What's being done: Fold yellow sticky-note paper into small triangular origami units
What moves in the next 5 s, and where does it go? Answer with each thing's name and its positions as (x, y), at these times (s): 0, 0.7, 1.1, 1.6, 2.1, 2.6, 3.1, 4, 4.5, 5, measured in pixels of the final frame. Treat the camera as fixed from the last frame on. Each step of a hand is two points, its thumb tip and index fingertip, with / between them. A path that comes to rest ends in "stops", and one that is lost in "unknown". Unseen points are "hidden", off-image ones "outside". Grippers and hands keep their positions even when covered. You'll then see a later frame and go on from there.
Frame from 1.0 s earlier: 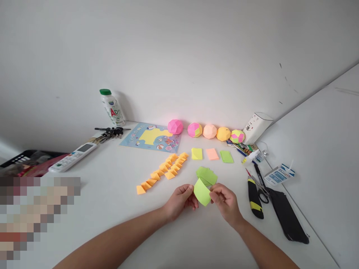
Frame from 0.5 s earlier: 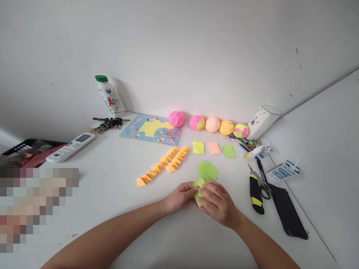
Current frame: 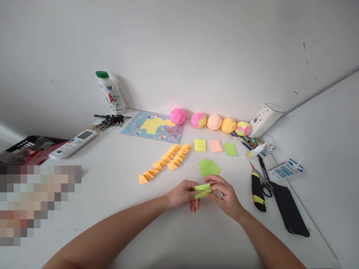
lime-green sticky note: (203, 191) (204, 187) (204, 186) (204, 187) (204, 187) (204, 187) (204, 187) (203, 185) (203, 187) (205, 183)
left hand: (205, 192)/(201, 199) (205, 192)/(204, 197) (205, 191)/(206, 199) (205, 191)/(206, 200) (205, 190)/(207, 200) (205, 191)/(204, 199) (204, 190)/(200, 198) (205, 187)/(199, 195) (207, 193)/(201, 194) (203, 189)/(197, 191)
right hand: (207, 194)/(208, 196) (209, 189)/(209, 180) (207, 187)/(209, 193) (208, 187)/(209, 194) (208, 187)/(210, 193) (208, 187)/(209, 193) (206, 190)/(207, 195) (211, 188)/(212, 190) (206, 193)/(208, 196) (211, 189)/(215, 193)

